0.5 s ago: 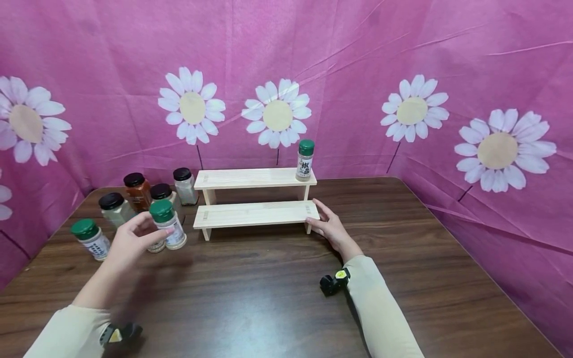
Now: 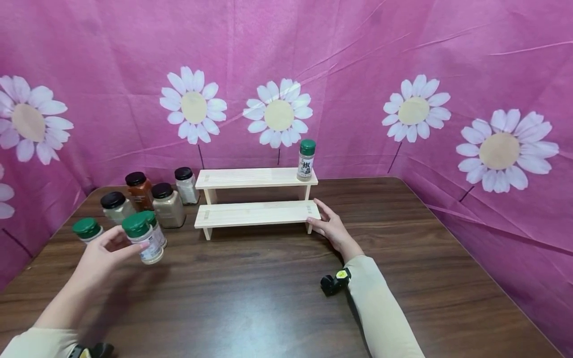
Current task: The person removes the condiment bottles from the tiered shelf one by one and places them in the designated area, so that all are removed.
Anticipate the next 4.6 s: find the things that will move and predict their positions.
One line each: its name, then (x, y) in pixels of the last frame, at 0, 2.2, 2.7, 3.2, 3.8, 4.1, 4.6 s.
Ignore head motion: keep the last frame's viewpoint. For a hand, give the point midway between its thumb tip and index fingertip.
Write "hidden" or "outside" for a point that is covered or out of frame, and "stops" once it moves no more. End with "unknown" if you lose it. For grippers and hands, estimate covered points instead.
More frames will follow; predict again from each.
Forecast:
green-capped spice bottle with pale label: (143, 240) hidden hidden (66, 269) stops

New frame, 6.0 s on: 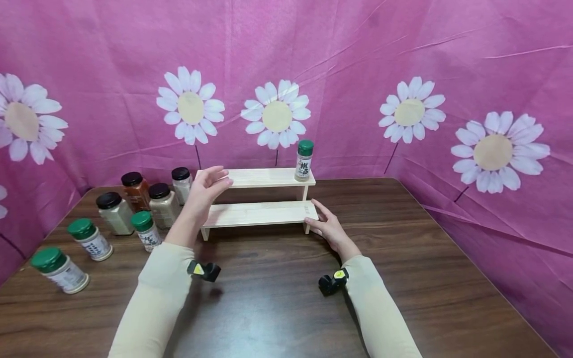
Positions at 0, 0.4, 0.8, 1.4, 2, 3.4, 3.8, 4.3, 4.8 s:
green-capped pepper salt bottle with bold black characters: (304, 160) (304, 160) (304, 160) (304, 160) (305, 160) (293, 170) (274, 179) (242, 197) (211, 215)
left hand: (231, 175) (259, 169) (280, 163) (304, 159) (311, 154) (300, 162) (278, 172) (246, 191) (213, 209)

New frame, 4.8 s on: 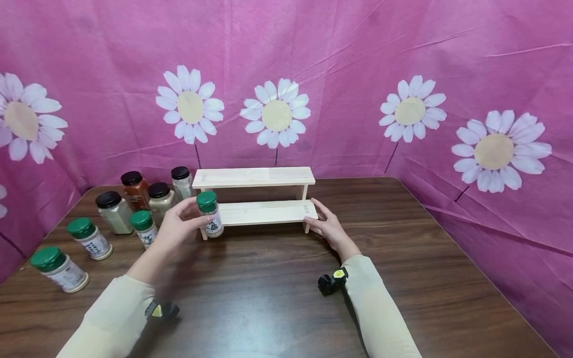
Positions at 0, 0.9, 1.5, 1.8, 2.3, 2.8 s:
green-capped pepper salt bottle with bold black characters: (210, 215) (162, 244) (140, 254) (129, 256) (122, 256) (120, 258)
left hand: (212, 208) (163, 240) (139, 250) (127, 253) (119, 255) (118, 258)

